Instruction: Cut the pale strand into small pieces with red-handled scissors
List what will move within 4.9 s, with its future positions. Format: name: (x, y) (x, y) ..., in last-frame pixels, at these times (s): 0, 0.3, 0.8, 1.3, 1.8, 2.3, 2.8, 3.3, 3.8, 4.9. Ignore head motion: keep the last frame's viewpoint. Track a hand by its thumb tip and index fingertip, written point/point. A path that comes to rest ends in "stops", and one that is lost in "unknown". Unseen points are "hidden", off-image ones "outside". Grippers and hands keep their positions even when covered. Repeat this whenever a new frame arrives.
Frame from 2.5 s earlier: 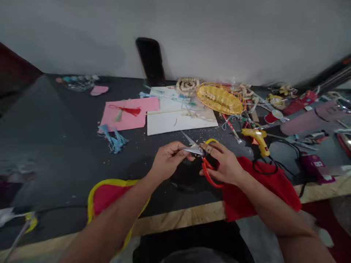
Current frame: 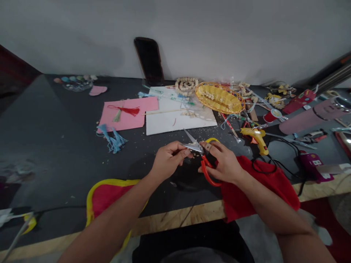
left hand: (190, 150)/(189, 154) (190, 152)/(188, 157) (193, 153)/(189, 158) (193, 151)/(190, 152) (192, 154)/(188, 157) (193, 156)/(189, 161) (193, 152)/(191, 152) (193, 154)/(189, 157) stops
right hand: (199, 169)/(200, 143) (200, 172)/(199, 144) (199, 175)/(199, 145) (198, 170)/(200, 145) (199, 172)/(199, 144) (199, 176)/(198, 145) (198, 170)/(199, 143) (198, 172)/(198, 145) (199, 176)/(198, 146) (198, 176)/(198, 145)

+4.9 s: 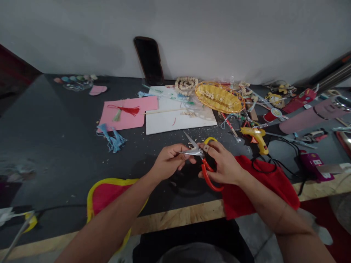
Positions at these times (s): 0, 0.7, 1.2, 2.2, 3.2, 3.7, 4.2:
right hand: (198, 175)/(197, 145) (198, 179)/(197, 157) (198, 180)/(196, 148) (200, 175)/(200, 158) (198, 176)/(196, 146) (198, 175)/(197, 145) (199, 172)/(198, 143)

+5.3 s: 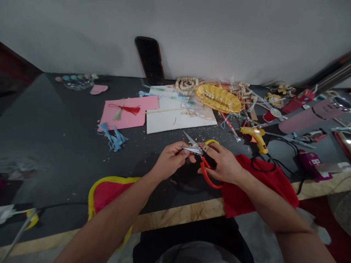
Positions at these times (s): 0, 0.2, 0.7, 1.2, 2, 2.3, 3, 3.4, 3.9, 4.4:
left hand: (194, 150)/(191, 154) (195, 153)/(189, 158) (196, 151)/(192, 152) (193, 157)/(191, 158) (195, 156)/(191, 159) (195, 157)/(191, 159) (193, 151)/(192, 156) (193, 151)/(191, 158) (195, 151)/(194, 157) (195, 159)/(189, 162)
right hand: (198, 172)/(198, 144) (198, 175)/(197, 145) (198, 171)/(198, 145) (197, 176)/(195, 147) (197, 177)/(196, 147) (198, 176)/(196, 150) (199, 177)/(200, 167) (198, 176)/(197, 146) (198, 174)/(195, 149) (201, 177)/(197, 151)

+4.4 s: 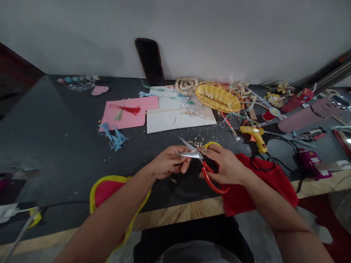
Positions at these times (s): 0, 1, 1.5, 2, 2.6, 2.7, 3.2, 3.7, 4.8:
scissors with red and yellow handles: (201, 156) (205, 145) (200, 150) (204, 148) (200, 150) (200, 149) (199, 150) (200, 151) (207, 143)
short pale stick-like strand: (188, 144) (179, 140) (177, 139) (175, 139) (176, 148) stops
left hand: (194, 157)/(189, 161) (182, 142)/(179, 145) (191, 153)/(192, 151) (181, 140)/(182, 141) (188, 150)/(182, 144) (187, 151)/(182, 144) (188, 151)/(181, 146) (189, 151)/(182, 146) (190, 143)/(184, 143)
right hand: (200, 176)/(196, 150) (206, 158)/(204, 138) (203, 164)/(198, 147) (208, 159)/(204, 143) (196, 166)/(197, 144) (197, 165)/(198, 143) (199, 164)/(198, 145) (201, 164)/(198, 145) (203, 154)/(205, 136)

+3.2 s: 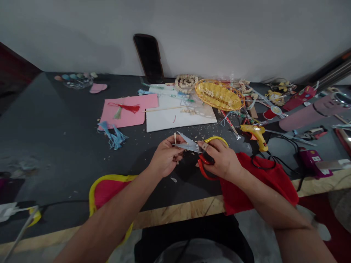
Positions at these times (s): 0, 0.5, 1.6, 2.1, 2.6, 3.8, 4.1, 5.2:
scissors with red and yellow handles: (200, 149) (200, 150) (208, 141) (217, 134) (202, 148) stops
short pale stick-like strand: (176, 146) (176, 147) (176, 147) (174, 141) (181, 147) hidden hidden (185, 148)
left hand: (188, 150)/(182, 144) (189, 149)/(182, 145) (190, 142)/(184, 142) (178, 133)/(182, 131) (190, 145)/(189, 142) (189, 146)/(189, 144) (189, 145)/(189, 145) (193, 146)/(189, 146)
right hand: (199, 163)/(198, 143) (201, 163)/(199, 144) (204, 153)/(206, 135) (210, 146)/(214, 130) (200, 164)/(199, 143) (200, 164)/(200, 142) (200, 162)/(200, 141) (199, 164)/(200, 144)

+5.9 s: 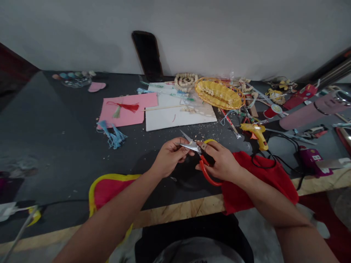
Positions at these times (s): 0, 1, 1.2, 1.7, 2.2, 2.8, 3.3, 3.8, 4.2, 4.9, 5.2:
scissors with red and yellow handles: (200, 150) (219, 131) stops
short pale stick-like strand: (185, 148) (180, 137) (181, 138) (183, 139) (181, 137) (184, 140) (195, 151) (196, 153) stops
small pale bead-like piece: hidden hidden hidden hidden hidden hidden (199, 148) (199, 152) stops
left hand: (193, 147)/(187, 149) (184, 137)/(184, 135) (185, 137)/(184, 138) (187, 140)/(187, 137) (184, 139)/(184, 135) (188, 141)/(188, 138) (199, 150)/(197, 150) (200, 152)/(197, 155) (201, 155)/(197, 158) (198, 158)/(198, 161) (196, 158)/(198, 162)
right hand: (197, 166)/(197, 144) (216, 143)/(218, 125) (223, 139)/(222, 125) (204, 147)/(203, 147) (203, 146)/(203, 146) (199, 145)/(199, 146) (200, 150)/(200, 150) (200, 151)/(199, 149) (200, 155)/(201, 155) stops

